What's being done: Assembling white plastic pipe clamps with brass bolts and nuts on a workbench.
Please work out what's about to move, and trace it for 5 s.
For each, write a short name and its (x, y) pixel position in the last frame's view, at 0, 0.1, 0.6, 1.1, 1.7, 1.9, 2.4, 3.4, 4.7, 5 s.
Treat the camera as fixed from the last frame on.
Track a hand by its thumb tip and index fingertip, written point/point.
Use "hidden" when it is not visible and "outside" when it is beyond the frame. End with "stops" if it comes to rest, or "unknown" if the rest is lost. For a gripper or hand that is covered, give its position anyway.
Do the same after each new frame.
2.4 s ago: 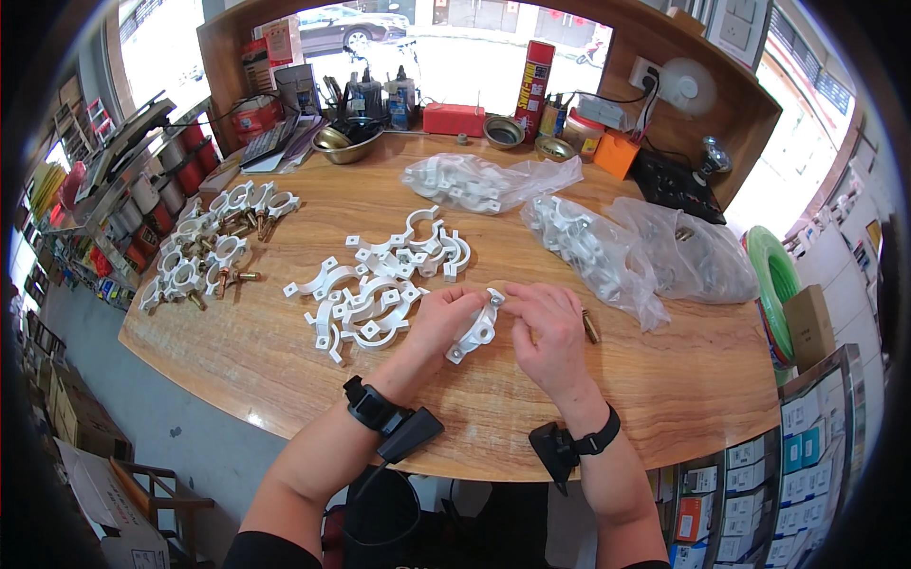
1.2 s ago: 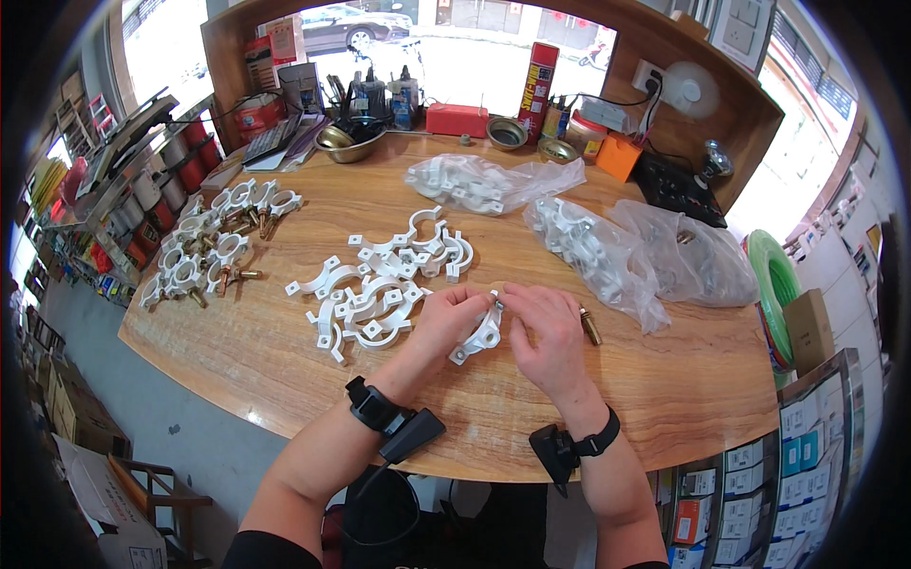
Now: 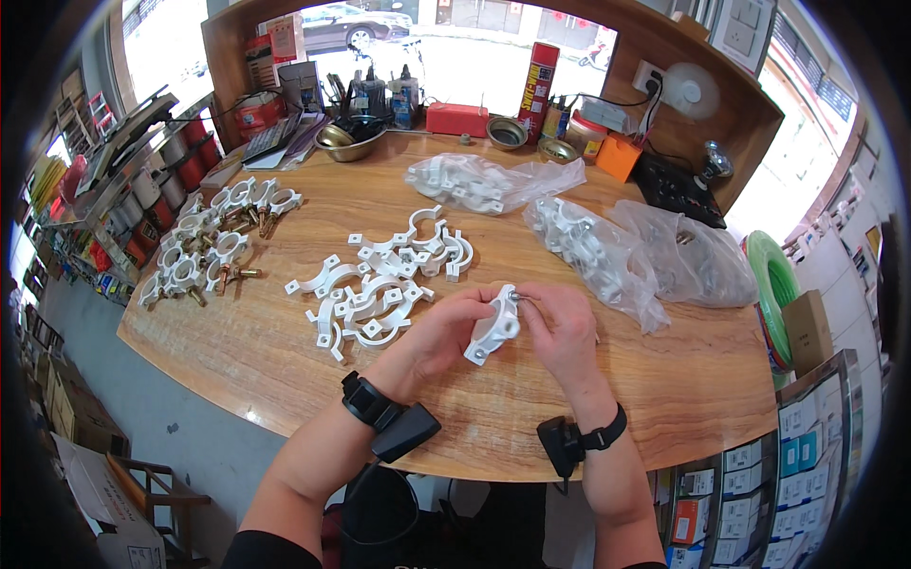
white plastic pipe clamp: (492, 326) (492, 324) (492, 322) (467, 294) (482, 305) (487, 316) (483, 301) (484, 313) (479, 308) (479, 316)
brass bolt with nut: (589, 325) (589, 325) (589, 325) (589, 325) (589, 325) (590, 323) (514, 311) (509, 305) (549, 278) (535, 287)
left hand: (492, 300)/(507, 300) (488, 302)/(499, 294) (492, 306)/(498, 295) (462, 277)/(464, 259) (470, 279)/(474, 257) (479, 284)/(492, 271) (484, 291)/(498, 280) (474, 288)/(489, 280) (463, 284)/(476, 261) (487, 292)/(493, 284)
right hand: (523, 306)/(525, 295) (526, 305)/(526, 294) (517, 311)/(522, 301) (518, 303)/(517, 300) (599, 306)/(612, 305) (587, 331)/(604, 326) (510, 320)/(520, 306) (520, 317)/(510, 315) (567, 289)/(545, 289) (556, 301)/(540, 291)

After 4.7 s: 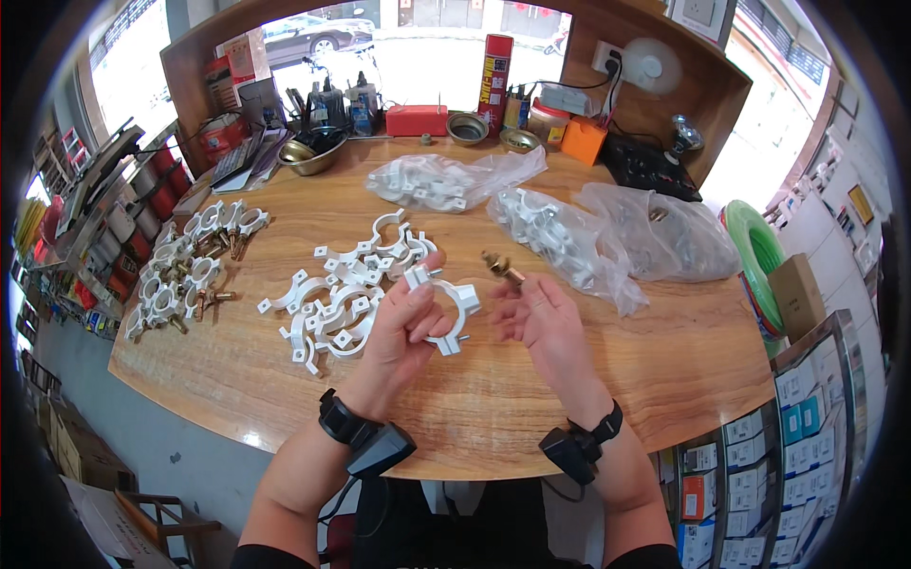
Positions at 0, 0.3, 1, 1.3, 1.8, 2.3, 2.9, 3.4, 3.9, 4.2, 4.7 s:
white plastic pipe clamp: (443, 309) (445, 317) (432, 310) (430, 311) stops
brass bolt with nut: (507, 272) (494, 282) (502, 301) (499, 299) (488, 301) stops
left hand: (423, 287)/(436, 261) (448, 292)/(456, 283) (431, 284)/(444, 271) (437, 298)/(447, 280) (435, 293)/(455, 283) (430, 290)/(448, 286) stops
right hand: (532, 281)/(510, 283) (520, 293)/(505, 285) (522, 307)/(515, 288) (520, 301)/(521, 286) (517, 297)/(513, 288) (515, 296)/(511, 289) (518, 294)/(515, 297) (517, 291)/(511, 300) (518, 293)/(511, 296) (521, 286)/(511, 292) (517, 295)/(510, 287)

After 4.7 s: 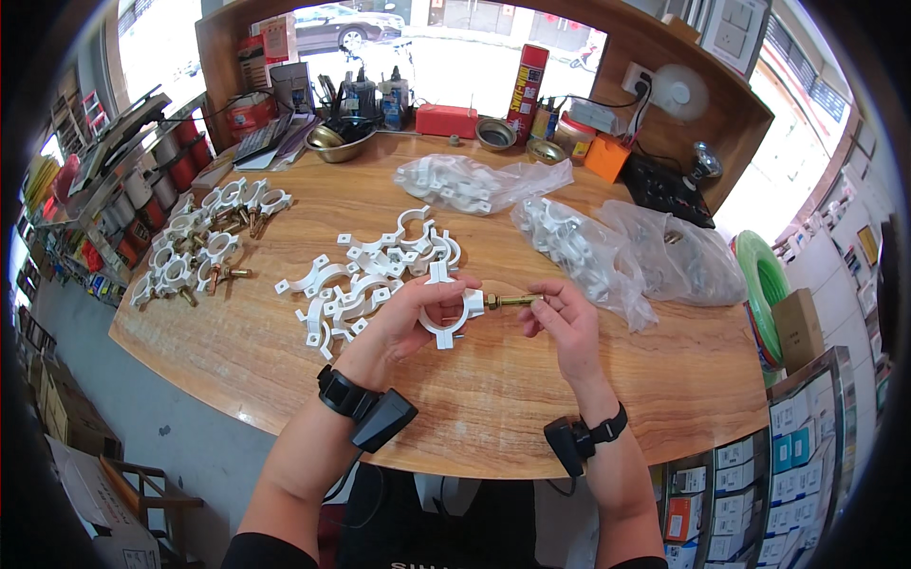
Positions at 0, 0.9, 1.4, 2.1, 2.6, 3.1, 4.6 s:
right hand: (538, 300)/(531, 292) (535, 298)/(529, 303) (535, 301)/(529, 306) (537, 296)/(531, 300) (531, 306)/(528, 292) (532, 306)/(530, 301) (533, 310)/(533, 336)

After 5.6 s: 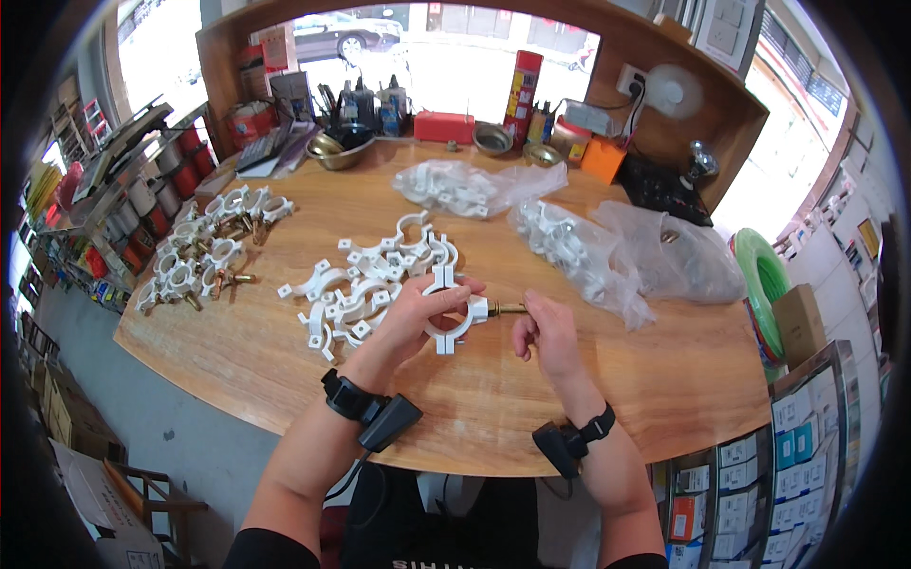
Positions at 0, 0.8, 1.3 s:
white plastic pipe clamp: (450, 310) (399, 267) (163, 271)
brass bolt with nut: (508, 309) (472, 317) hidden
left hand: (459, 282)/(477, 285) (449, 307)/(460, 314) (197, 285)/(202, 301)
right hand: (533, 293)/(528, 327) (515, 313)/(486, 318) (480, 339)/(475, 347)

